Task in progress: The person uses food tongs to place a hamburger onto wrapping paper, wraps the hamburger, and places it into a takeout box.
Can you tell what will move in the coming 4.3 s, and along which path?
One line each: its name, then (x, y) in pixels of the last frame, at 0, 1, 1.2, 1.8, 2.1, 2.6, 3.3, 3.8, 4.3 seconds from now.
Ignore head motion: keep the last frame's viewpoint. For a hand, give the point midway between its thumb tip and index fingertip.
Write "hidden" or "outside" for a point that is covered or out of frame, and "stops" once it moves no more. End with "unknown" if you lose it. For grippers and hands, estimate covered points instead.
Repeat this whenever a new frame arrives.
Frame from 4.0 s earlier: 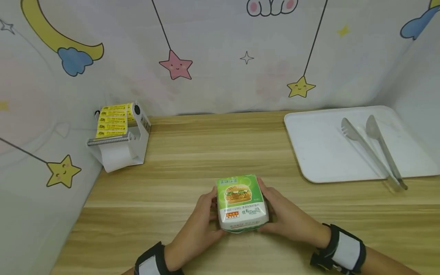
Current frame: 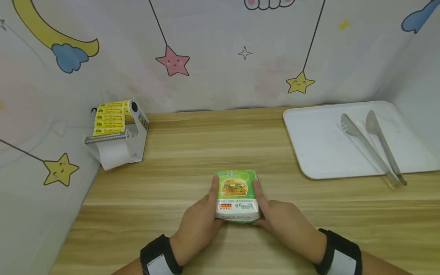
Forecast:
right hand: (249, 202) (237, 201) (238, 199) (239, 197) (239, 196) (238, 201) (238, 201) (236, 197) (238, 201)

